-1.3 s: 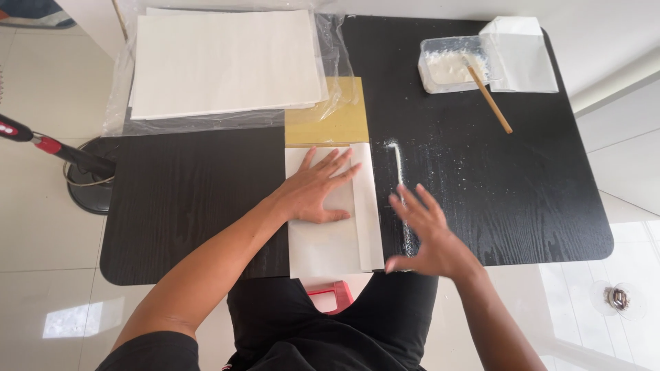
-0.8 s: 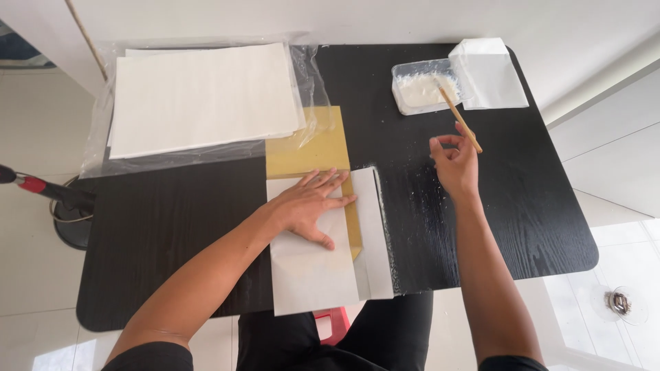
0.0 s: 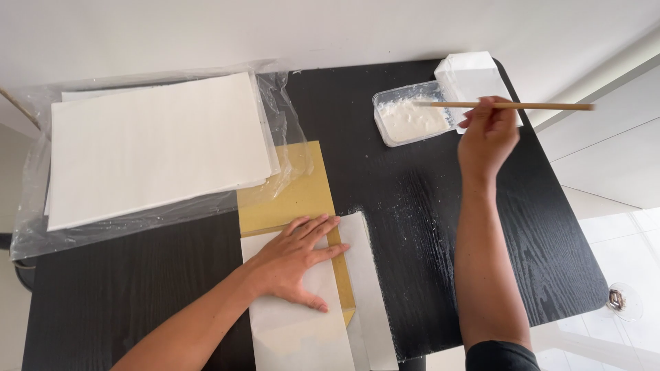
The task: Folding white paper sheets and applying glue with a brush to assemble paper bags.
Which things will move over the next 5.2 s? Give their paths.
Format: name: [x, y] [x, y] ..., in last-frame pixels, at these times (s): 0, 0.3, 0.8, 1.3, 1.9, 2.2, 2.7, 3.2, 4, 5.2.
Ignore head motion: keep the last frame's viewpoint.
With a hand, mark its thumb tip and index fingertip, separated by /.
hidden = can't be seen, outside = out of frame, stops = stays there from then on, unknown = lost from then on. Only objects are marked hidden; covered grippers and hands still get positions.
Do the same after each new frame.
wooden-handled glue brush: [504, 105] [507, 130] [447, 163] [433, 157] [427, 159] [437, 166] [444, 181] [456, 243] [455, 259] [438, 272]
left hand: [328, 311]/[349, 246] [328, 310]/[350, 245] [330, 325]/[347, 256] [329, 317]/[349, 254] [335, 311]/[350, 255] [337, 311]/[351, 253] [340, 311]/[353, 253] stops
right hand: [489, 98]/[481, 103] [511, 118]/[488, 127] [457, 151]/[435, 160] [424, 163]/[418, 166] [405, 168]/[407, 169] [407, 175]/[410, 175] [405, 187]/[408, 183] [407, 227]/[409, 226] [408, 236]/[408, 237] [401, 267]/[399, 269]

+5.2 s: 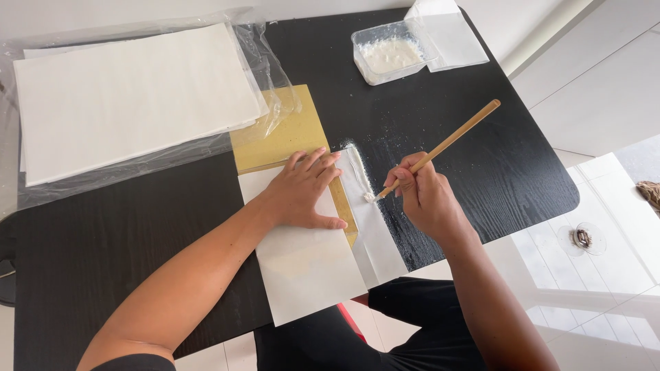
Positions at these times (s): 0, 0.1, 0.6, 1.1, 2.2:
wooden-handled glue brush: [434, 153] [434, 155] [482, 174] [448, 195] [425, 159]
right hand: [398, 167]/[396, 172] [400, 170]/[398, 175] [430, 178]/[418, 178] [399, 185]/[399, 185] [382, 157]/[381, 156]

